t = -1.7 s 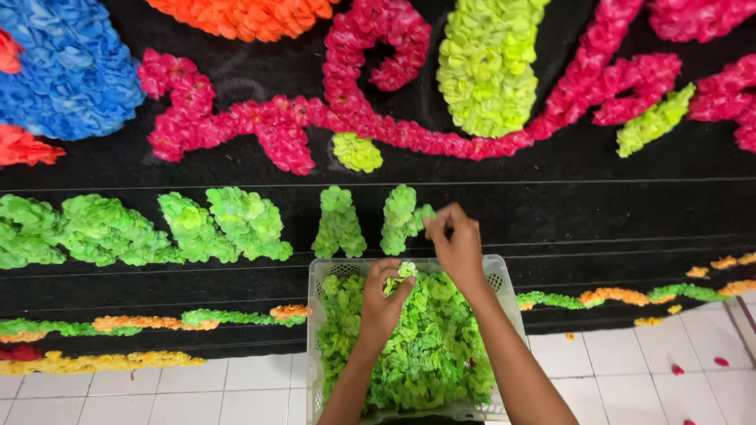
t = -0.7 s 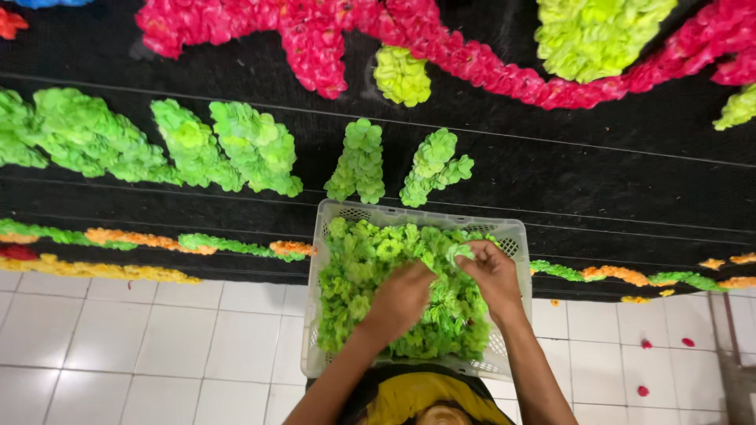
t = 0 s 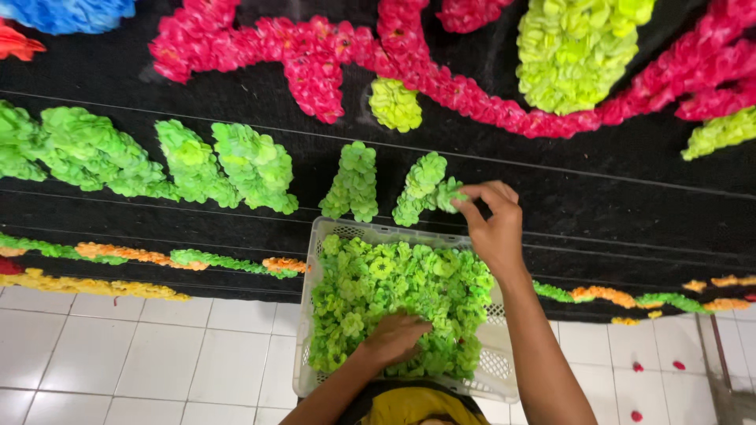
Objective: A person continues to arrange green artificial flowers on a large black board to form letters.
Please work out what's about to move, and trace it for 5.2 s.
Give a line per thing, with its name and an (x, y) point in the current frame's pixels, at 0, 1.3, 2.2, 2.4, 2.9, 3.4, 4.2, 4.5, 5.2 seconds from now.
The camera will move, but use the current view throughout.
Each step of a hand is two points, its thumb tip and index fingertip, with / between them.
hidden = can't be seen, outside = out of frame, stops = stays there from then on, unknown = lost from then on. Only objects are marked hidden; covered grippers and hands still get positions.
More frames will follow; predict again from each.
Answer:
lime green artificial flower: hidden (413, 258) (460, 183) (457, 186) (457, 178) hidden hidden hidden hidden
green artificial flower: hidden hidden (404, 250) (404, 252) (418, 247) (456, 188) hidden hidden hidden
green artificial flower: hidden hidden hidden hidden hidden (402, 257) (456, 178) (453, 173) hidden
left hand: (423, 351)/(441, 335) (418, 266)/(412, 249) (411, 267)/(411, 246) (416, 261)/(410, 244) (419, 253)/(413, 246) (395, 267)/(407, 250) (395, 264)/(392, 249) (404, 266)/(401, 256) (403, 275)/(405, 242)
right hand: (457, 204)/(458, 203) (445, 193)/(448, 201) (467, 194)/(464, 189) (462, 188)/(462, 183) (425, 253)/(426, 249) (457, 201)/(455, 198) (463, 194)/(459, 192) (463, 178)/(462, 178) (446, 208)/(445, 203)

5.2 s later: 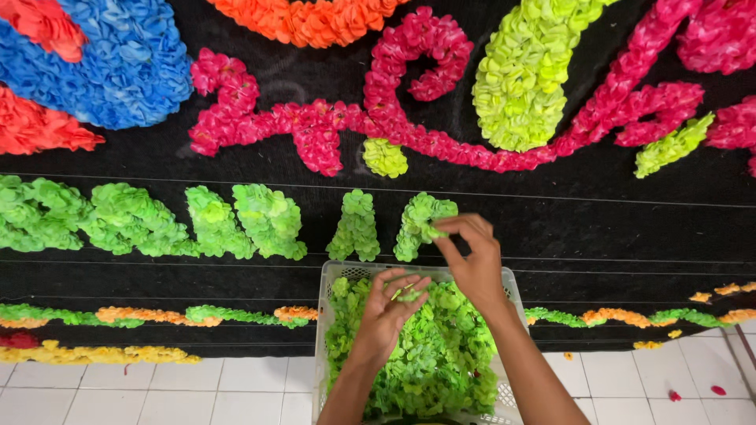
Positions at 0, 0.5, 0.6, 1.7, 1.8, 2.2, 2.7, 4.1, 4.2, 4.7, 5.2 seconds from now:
green artificial flower: hidden hidden hidden (430, 304) (429, 309) (433, 301) (422, 266) hidden hidden hidden hidden
left hand: (409, 312)/(407, 280) (404, 307)/(408, 287) (404, 307)/(409, 284) (408, 204)/(410, 206) (403, 206)/(407, 208) (403, 219)/(403, 219) (428, 348)/(414, 317) (412, 416)/(413, 381) (417, 414)/(419, 379) (410, 410)/(424, 393) (403, 395)/(405, 377)
right hand: (440, 244)/(439, 239) (436, 209)/(445, 214) (434, 206)/(443, 214) (428, 309)/(434, 306) (428, 315)/(434, 311) (435, 308)/(437, 303) (420, 265)/(421, 262) (362, 352)/(360, 366) (347, 371)/(331, 363) (376, 358)/(364, 350) (389, 354)/(383, 344)

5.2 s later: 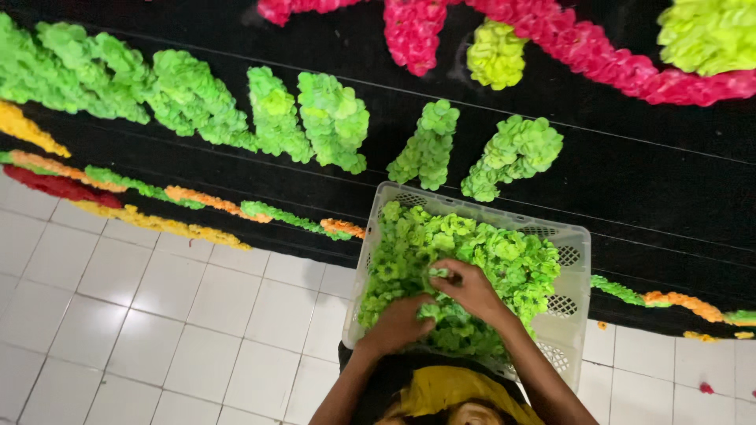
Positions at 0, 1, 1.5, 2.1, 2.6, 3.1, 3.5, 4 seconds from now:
green artificial flower: (438, 273) (500, 242) (490, 195) hidden hidden hidden hidden hidden
green artificial flower: hidden hidden hidden (466, 225) (502, 193) (497, 185) hidden hidden
green artificial flower: hidden hidden hidden hidden hidden hidden (476, 222) (497, 197)
left hand: (437, 325)/(442, 309) (468, 245)/(461, 236) (465, 234)/(456, 223) (469, 228)/(461, 218) (455, 226)/(440, 215) (467, 233)/(455, 223) (475, 224)/(459, 217) (461, 227)/(445, 221)
right hand: (431, 285)/(426, 274) (494, 250)/(495, 235) (490, 194)/(491, 187) (468, 220)/(473, 217) (505, 195)/(505, 193) (500, 178)/(500, 182) (475, 224)/(481, 221) (495, 195)/(504, 190)

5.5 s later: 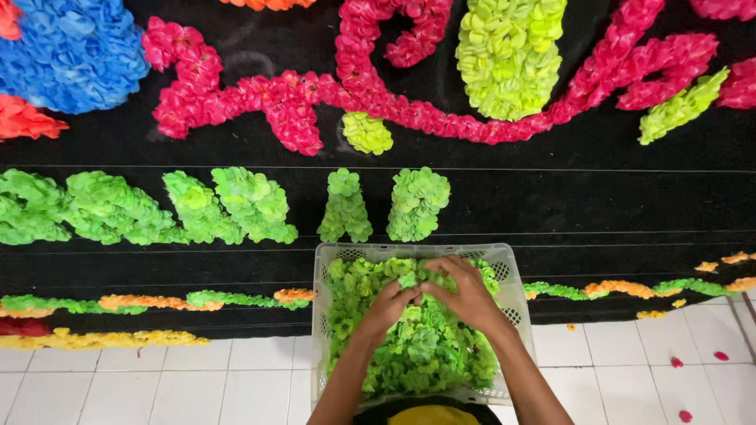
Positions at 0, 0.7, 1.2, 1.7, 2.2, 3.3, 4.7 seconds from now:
green artificial flower: (409, 280) (428, 233) hidden hidden hidden hidden hidden
green artificial flower: hidden hidden hidden hidden (442, 274) (435, 215) hidden
left hand: (427, 286)/(426, 295) (417, 280)/(425, 280) (409, 286)/(415, 267) (431, 322)/(427, 307) (414, 296)/(418, 299) (405, 295)/(412, 295) (358, 368)/(335, 329)
right hand: (426, 292)/(427, 282) (434, 230)/(432, 227) (422, 277)/(424, 272) (452, 303)/(454, 298) (439, 281)/(447, 279) (429, 211)/(438, 215) (480, 278)/(493, 272)

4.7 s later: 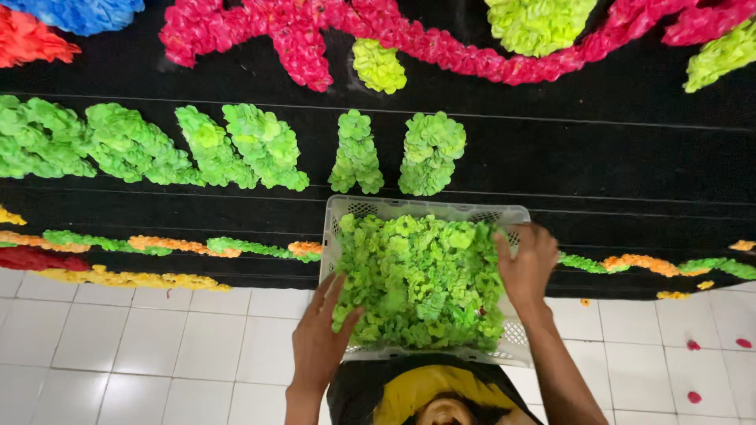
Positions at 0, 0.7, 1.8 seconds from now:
white plastic basket of green flowers: (425, 281) (486, 308) (468, 282)
left hand: (362, 318)/(340, 282) (377, 318)/(360, 303) (522, 330)/(518, 296)
right hand: (488, 238)/(503, 233) (589, 300)/(589, 297) (512, 269)/(512, 256)

